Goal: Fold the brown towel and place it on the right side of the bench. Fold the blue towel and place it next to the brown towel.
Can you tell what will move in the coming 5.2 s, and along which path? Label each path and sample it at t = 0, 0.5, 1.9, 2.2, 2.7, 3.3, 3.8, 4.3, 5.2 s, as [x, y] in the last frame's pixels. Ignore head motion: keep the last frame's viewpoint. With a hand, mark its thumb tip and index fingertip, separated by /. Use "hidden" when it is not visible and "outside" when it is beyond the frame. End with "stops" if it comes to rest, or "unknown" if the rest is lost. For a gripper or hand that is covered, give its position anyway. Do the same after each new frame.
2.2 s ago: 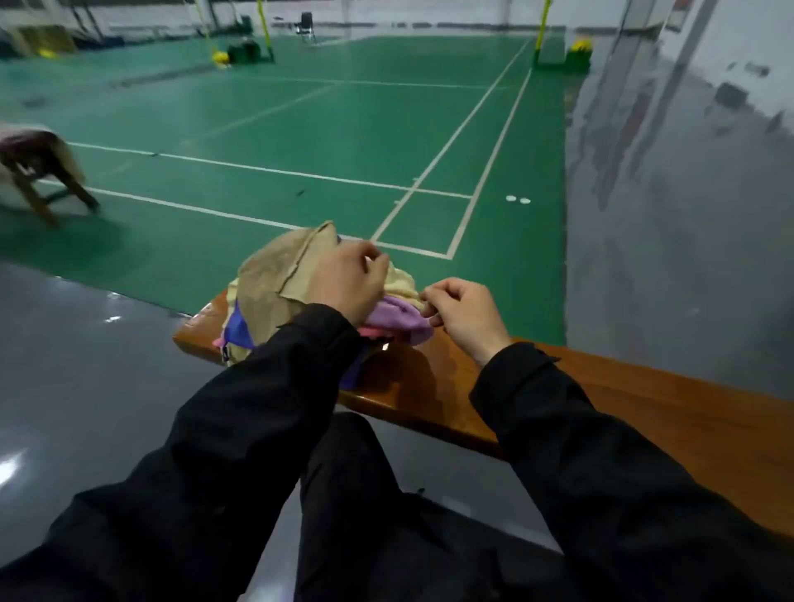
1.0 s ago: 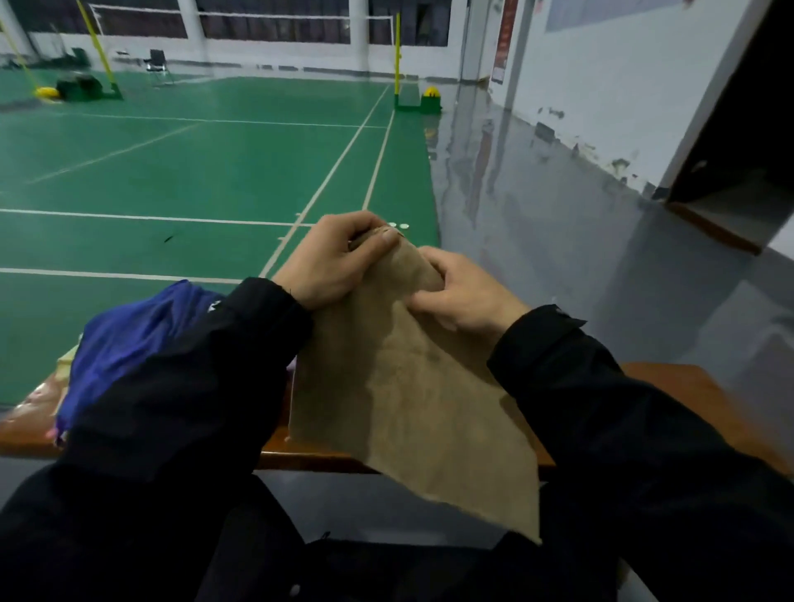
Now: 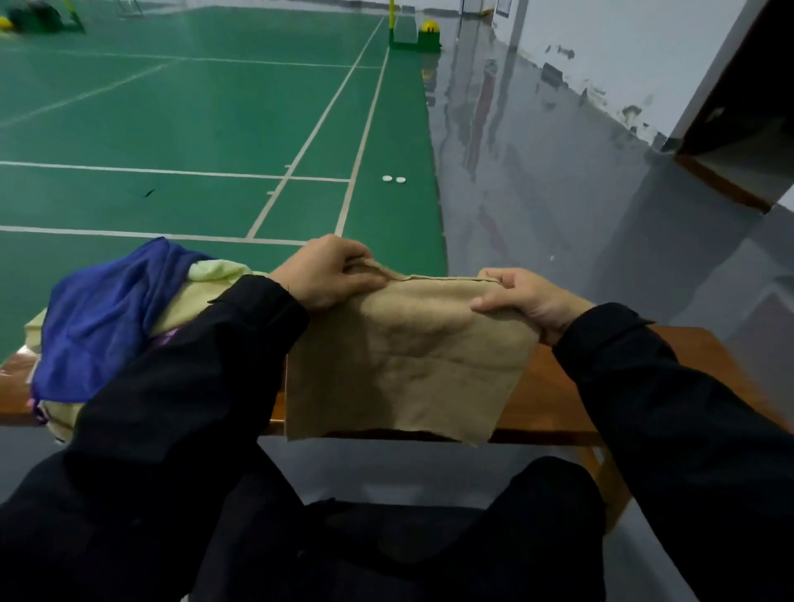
brown towel: [403, 354] [429, 287] [418, 347] [418, 375] [418, 362] [451, 348] [460, 356] [580, 361] [553, 386]
blue towel: [105, 317] [105, 317] [105, 317] [105, 317] [105, 317] [105, 317] [105, 317] [111, 313] [122, 306]
left hand: [384, 278]/[364, 279] [366, 303]/[360, 307] [418, 372]/[400, 342] [409, 394]/[388, 360] [354, 364]/[338, 360] [494, 373]/[482, 340] [453, 363]/[440, 361] [534, 344]/[506, 336] [167, 290]/[143, 284]
right hand: [468, 310]/[475, 303] [521, 323]/[516, 313] [433, 365]/[436, 339] [437, 391]/[449, 361] [463, 369]/[476, 341] [499, 354]/[511, 335] [473, 380]/[479, 352] [604, 364]/[625, 346] [253, 300]/[248, 302]

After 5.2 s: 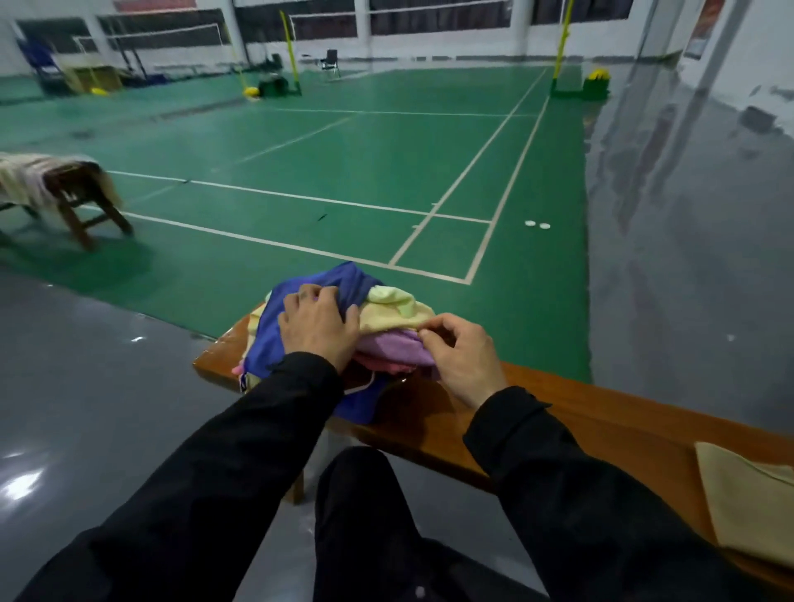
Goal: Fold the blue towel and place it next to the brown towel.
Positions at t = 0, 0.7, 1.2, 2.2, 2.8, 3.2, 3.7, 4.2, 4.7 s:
blue towel: [304, 310] [346, 220] [525, 395] [571, 396] [580, 451] [573, 399] [578, 345] [562, 420] [562, 481]
left hand: [352, 308]/[333, 298] [318, 179]/[318, 178] [552, 277]/[560, 285] [534, 349]/[579, 352] [606, 360]/[606, 360] [585, 357]/[563, 347] [528, 251]/[512, 257] [486, 442]/[481, 435] [477, 435]/[485, 434]
right hand: [422, 331]/[416, 332] [484, 320]/[476, 313] [562, 338]/[567, 309] [635, 369]/[605, 352] [650, 376]/[640, 369] [663, 343]/[660, 348] [752, 278]/[743, 282] [709, 508]/[712, 500] [664, 466]/[665, 457]

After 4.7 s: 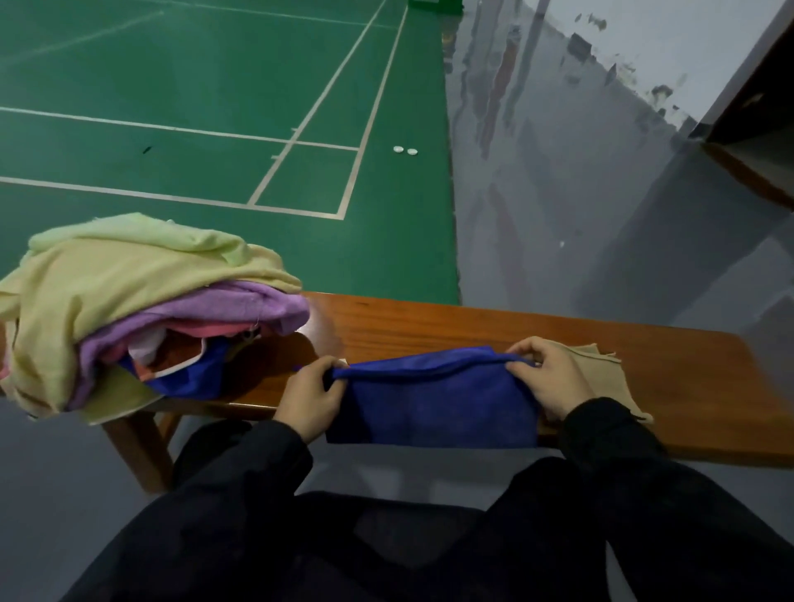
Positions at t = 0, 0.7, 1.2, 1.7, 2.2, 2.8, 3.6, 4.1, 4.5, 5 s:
blue towel: [432, 400] [407, 396] [422, 344] [425, 348] [424, 347] [433, 343] [428, 354] [428, 366] stops
left hand: [342, 381]/[350, 379] [333, 386]/[319, 378] [336, 317]/[344, 311] [350, 404]/[355, 387] [364, 383]/[359, 366] [350, 301]/[353, 303] [350, 385]/[353, 379] [361, 409]/[353, 401] [415, 375]/[405, 343] [352, 358]/[327, 354]
right hand: [508, 368]/[508, 361] [464, 360]/[456, 333] [497, 325]/[492, 312] [498, 404]/[491, 385] [507, 364]/[505, 365] [529, 299]/[524, 295] [513, 400]/[510, 395] [507, 420]/[511, 409] [442, 371]/[445, 339] [439, 378]/[451, 345]

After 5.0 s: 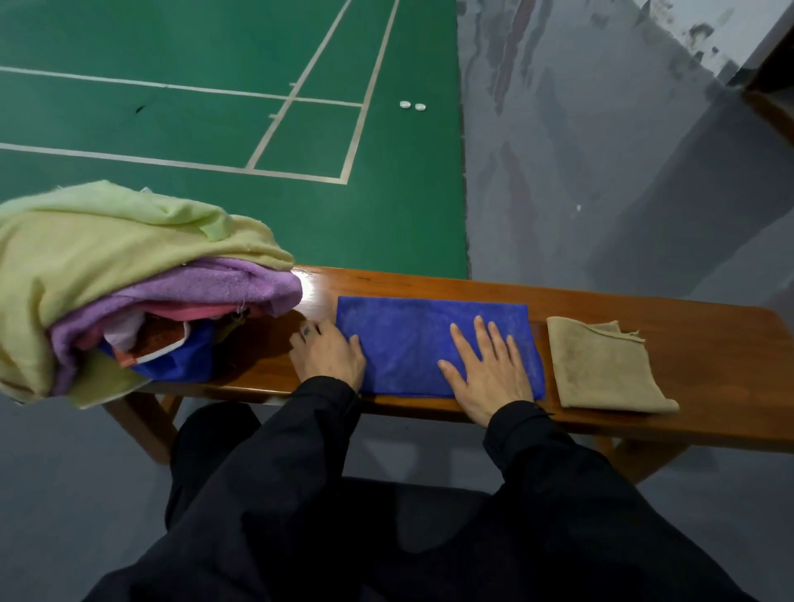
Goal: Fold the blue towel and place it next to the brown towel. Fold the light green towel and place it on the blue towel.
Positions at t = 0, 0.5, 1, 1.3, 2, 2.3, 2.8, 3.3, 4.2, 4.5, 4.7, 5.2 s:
blue towel: [428, 346] [434, 349] [432, 349] [430, 354] [429, 355] [489, 358] [500, 347] [546, 358] [642, 349] [631, 352] [663, 373] [663, 373]
left hand: [351, 338]/[325, 333] [365, 338]/[321, 317] [350, 335]/[325, 318] [357, 341]/[337, 335] [330, 319]/[317, 302] [437, 294]/[428, 269] [458, 334]/[441, 316] [533, 345]/[534, 316] [587, 364]/[575, 342] [575, 355]/[562, 336] [525, 321]/[527, 322] [188, 244]/[198, 223]
right hand: [444, 360]/[458, 323] [483, 358]/[495, 328] [473, 365]/[476, 334] [483, 357]/[480, 335] [496, 350]/[499, 335] [522, 339]/[520, 328] [510, 343]/[524, 324] [515, 337]/[529, 325] [588, 368]/[597, 338] [594, 365]/[592, 340] [541, 327]/[535, 322] [269, 269]/[261, 266]

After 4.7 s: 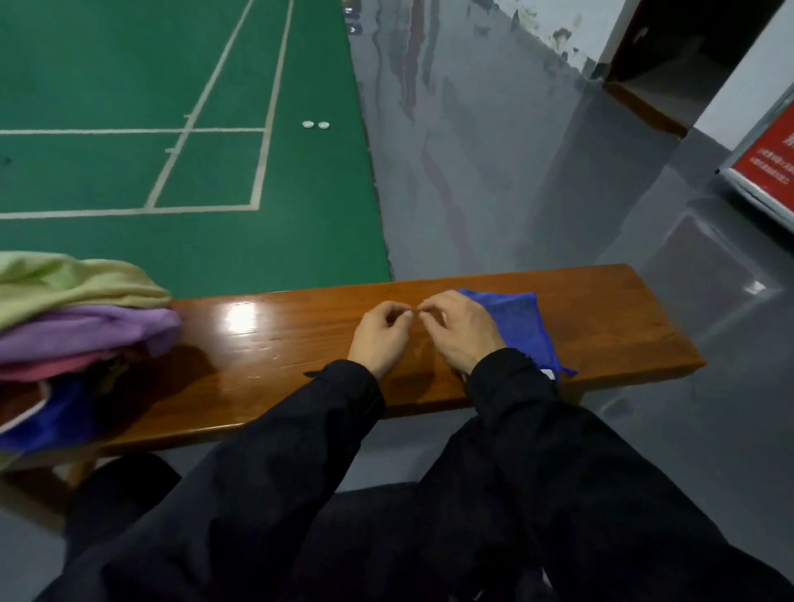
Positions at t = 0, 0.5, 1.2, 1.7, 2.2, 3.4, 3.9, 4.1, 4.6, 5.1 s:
light green towel: [37, 269] [37, 269] [165, 113] [272, 234] [387, 272] [341, 269] [331, 316] [341, 346] [348, 336] [353, 336]
left hand: [407, 311]/[412, 312] [19, 297]/[31, 273] outside [141, 43]/[177, 60] [262, 207]/[278, 212] [196, 157]/[202, 198] [244, 377]/[242, 376] [258, 425]/[253, 435] [263, 314]/[264, 315] [275, 293]/[275, 299]
right hand: [423, 314]/[419, 311] [114, 307]/[106, 306] [2, 227]/[100, 112] [290, 147]/[297, 150] [280, 170]/[285, 156] [373, 164]/[374, 190] [409, 353]/[403, 347] [406, 398]/[405, 398] [396, 304]/[396, 308] [396, 283]/[398, 289]

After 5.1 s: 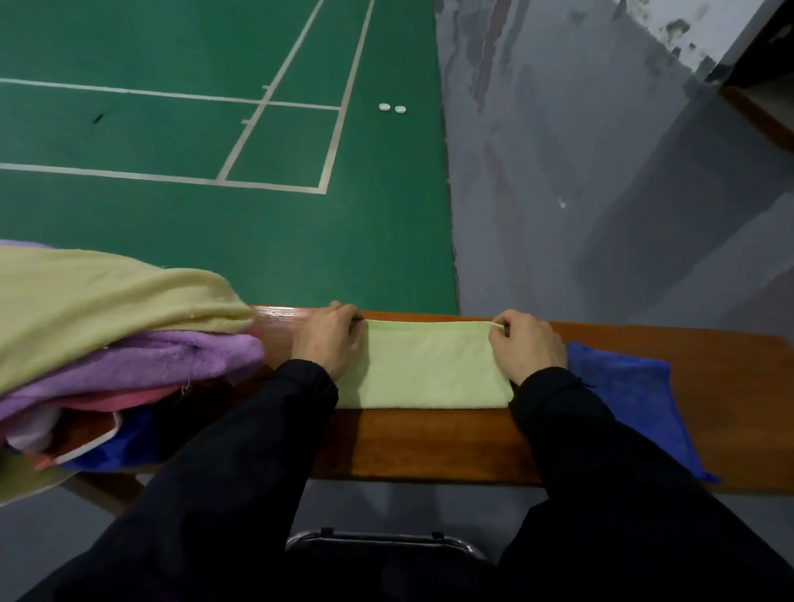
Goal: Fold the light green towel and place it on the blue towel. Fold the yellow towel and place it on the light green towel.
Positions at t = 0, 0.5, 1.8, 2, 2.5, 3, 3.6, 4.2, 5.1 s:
light green towel: [427, 365] [415, 362] [445, 441] [481, 442] [456, 428] [606, 429] [636, 415] stops
yellow towel: [93, 298] [93, 298] [93, 298] [93, 298] [93, 298] [93, 298] [93, 298] [93, 298] [324, 225]
left hand: [359, 317]/[356, 322] [419, 374]/[403, 334] [402, 388]/[382, 355] [492, 406]/[478, 370] [448, 422]/[394, 387] [649, 417]/[635, 382] [595, 397]/[584, 383] [145, 345]/[148, 314] unknown
right hand: [497, 325]/[497, 331] [426, 365]/[428, 326] [542, 386]/[539, 358] [552, 389]/[543, 358] [478, 432]/[482, 383] [649, 416]/[607, 389] [609, 402]/[598, 394] [214, 373]/[216, 376] [190, 317]/[193, 253]

